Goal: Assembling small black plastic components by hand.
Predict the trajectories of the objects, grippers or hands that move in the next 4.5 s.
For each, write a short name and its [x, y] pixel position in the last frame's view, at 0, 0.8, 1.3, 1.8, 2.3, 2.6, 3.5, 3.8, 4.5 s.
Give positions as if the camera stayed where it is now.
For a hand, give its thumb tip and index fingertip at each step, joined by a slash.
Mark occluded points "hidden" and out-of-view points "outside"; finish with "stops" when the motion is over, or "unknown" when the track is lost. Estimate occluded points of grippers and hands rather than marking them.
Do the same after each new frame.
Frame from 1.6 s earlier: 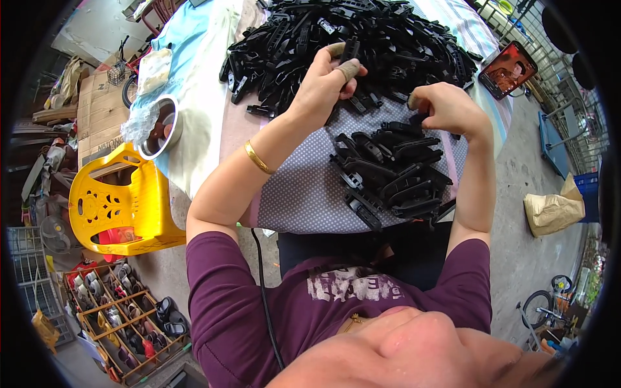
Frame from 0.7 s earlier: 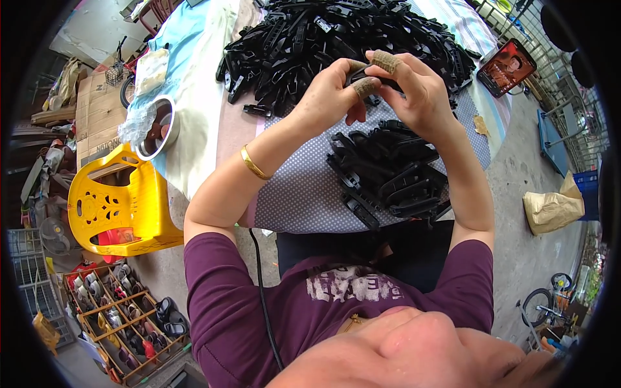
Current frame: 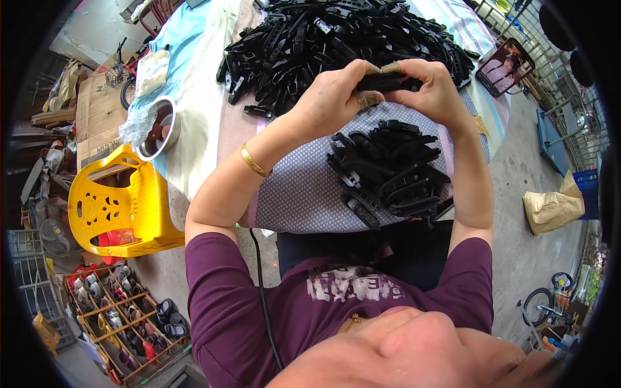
black plastic clip: [384, 83] [362, 78] hidden hidden hidden hidden hidden hidden hidden
black plastic clip: hidden hidden [332, 39] [365, 56] [366, 57] [374, 67] [377, 82] [376, 77] [371, 86]
small black plastic insert: hidden hidden hidden [376, 65] [381, 67] [385, 74] hidden hidden hidden
left hand: [377, 97]/[371, 75] [372, 95]/[366, 61] [336, 53]/[343, 46] [358, 66]/[364, 56] [369, 86]/[363, 50] [358, 84]/[373, 53] [359, 90]/[373, 70] [362, 85]/[371, 65] [373, 98]/[372, 66]
right hand: [388, 99]/[381, 71] [373, 75]/[371, 68] [363, 108]/[358, 91] [367, 83]/[369, 73] [367, 80]/[366, 79] [368, 85]/[362, 95] [385, 93]/[378, 68] [381, 97]/[372, 67] [382, 106]/[367, 81]

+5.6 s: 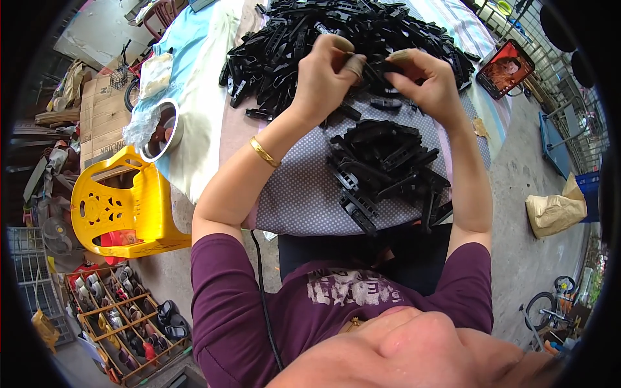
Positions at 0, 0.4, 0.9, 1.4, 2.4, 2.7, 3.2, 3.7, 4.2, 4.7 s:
small pile of black plastic clips: [386, 173] [386, 173] [386, 173] [386, 173] [386, 178] [393, 215] hidden hidden hidden hidden
black plastic clip: [342, 63] [353, 72] hidden hidden hidden hidden hidden hidden hidden hidden
small black plastic insert: [386, 67] [377, 69] [396, 240] hidden hidden hidden hidden hidden hidden hidden
black plastic clip: hidden hidden hidden hidden hidden hidden [430, 175] [400, 122] [399, 129] [410, 141]
left hand: [361, 63]/[352, 59] [348, 61]/[352, 62] [336, 39]/[337, 32] [333, 41]/[332, 40] [349, 126]/[356, 122] [385, 172]/[393, 164] [415, 170]/[422, 164] [388, 130]/[396, 121] [392, 132]/[396, 124] [400, 132]/[409, 134]
right hand: [389, 77]/[387, 63] [383, 76]/[384, 62] [402, 227]/[392, 212] [282, 258]/[284, 251] [388, 162]/[380, 125] [419, 204]/[409, 168] [468, 152]/[459, 156] [444, 111]/[442, 99] [451, 122]/[459, 100] [410, 150]/[409, 126]

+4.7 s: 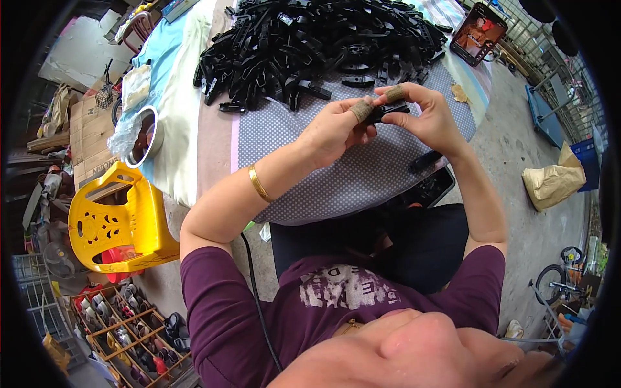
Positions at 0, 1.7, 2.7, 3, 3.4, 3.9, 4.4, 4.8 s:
black plastic clip: [384, 113] [386, 168] stops
black plastic clip: hidden [380, 123] [355, 105] [361, 103] [369, 96] [386, 141] [379, 154] [379, 154]
left hand: [372, 105]/[383, 107] [368, 135]/[369, 117] [364, 116]/[368, 101] [363, 115]/[371, 98] [371, 108]/[369, 80] [389, 146]/[395, 124] [355, 106]/[358, 83] [352, 94]/[348, 70]
right hand: [385, 122]/[380, 97] [384, 84]/[376, 72] [375, 111]/[381, 99] [374, 110]/[378, 102] [381, 114]/[375, 88] [417, 75]/[421, 66] [396, 56]/[400, 46] [421, 55]/[420, 40]

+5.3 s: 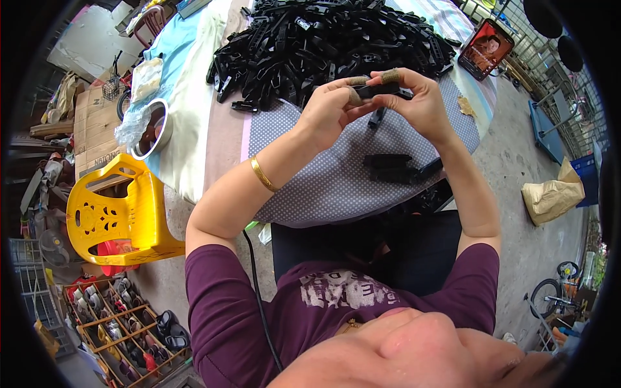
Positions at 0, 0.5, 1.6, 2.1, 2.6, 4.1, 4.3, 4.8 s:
black plastic clip: [375, 90] [380, 89] [393, 122] [387, 134] [387, 134] hidden hidden hidden
black plastic clip: [376, 116] [376, 116] hidden [382, 115] [376, 98] [366, 141] [365, 164] hidden
black plastic clip: [430, 169] [430, 169] [430, 169] [430, 169] [430, 169] [430, 169] [425, 180] [427, 194]
left hand: [357, 93]/[369, 83] [371, 91]/[374, 77] [390, 123]/[393, 105] [370, 122]/[365, 108] [370, 102]/[378, 92] [254, 23]/[252, 16] [223, 27]/[226, 30] [282, 35]/[265, 35]
right hand: [375, 100]/[373, 81] [382, 103]/[375, 74] [407, 99]/[399, 86] [392, 98]/[402, 82] [386, 105]/[376, 87] [374, 153]/[360, 137] [374, 174]/[360, 157] [419, 217]/[406, 191]

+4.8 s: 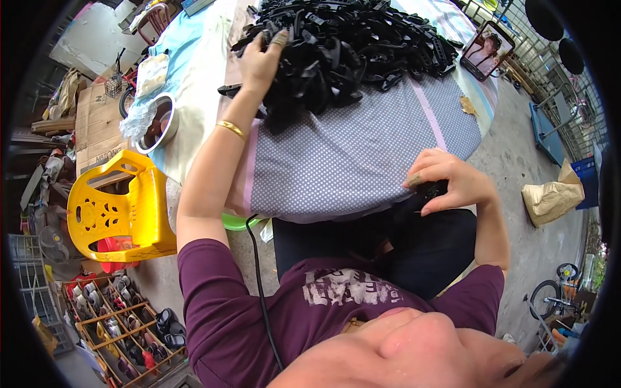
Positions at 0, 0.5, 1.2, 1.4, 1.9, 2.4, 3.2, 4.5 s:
large heap of black plastic parts: [340, 50] [353, 62] [358, 65] [350, 67] stops
black plastic clip: hidden hidden [367, 148] [367, 148] [367, 148] [376, 158] [383, 130] [367, 177]
left hand: [291, 34]/[274, 33] [385, 50]/[362, 27] [367, 121]/[376, 90] [348, 87]/[343, 63] [323, 66]/[318, 51] [374, 168]/[381, 161] [375, 121]/[382, 117] [296, 56]/[287, 50]
right hand: [423, 212]/[411, 187] [383, 129]/[382, 93] [396, 130]/[405, 99] [409, 127]/[417, 101] [430, 111]/[429, 104] [407, 151]/[399, 135] [401, 139]/[401, 137] [414, 131]/[408, 121]

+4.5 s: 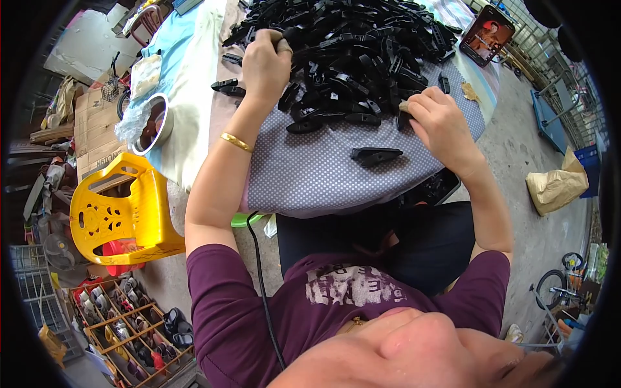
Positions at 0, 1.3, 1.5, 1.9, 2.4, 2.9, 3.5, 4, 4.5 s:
black plastic clip: hidden [378, 117] [381, 121] [366, 147] stops
black plastic clip: hidden hidden hidden hidden [308, 50] [369, 86] [366, 114] [379, 116] [386, 135]
small black plastic insert: [362, 119] [362, 119] [362, 119] [362, 119] [369, 123] [388, 93] hidden hidden hidden
left hand: [288, 47]/[278, 41] [378, 128]/[384, 98] [377, 132]/[386, 98] [311, 53]/[307, 39] [312, 57]/[312, 42] [362, 96]/[372, 80] [374, 126]/[379, 93] [371, 128]/[384, 91] [368, 133]/[377, 94]
right hand: [415, 119]/[408, 108] [392, 134]/[392, 109] [394, 139]/[391, 115] [382, 151]/[375, 134] [375, 130]/[371, 110] [395, 105]/[382, 84] [387, 125]/[381, 110] [391, 134]/[389, 102] [393, 149]/[395, 134]

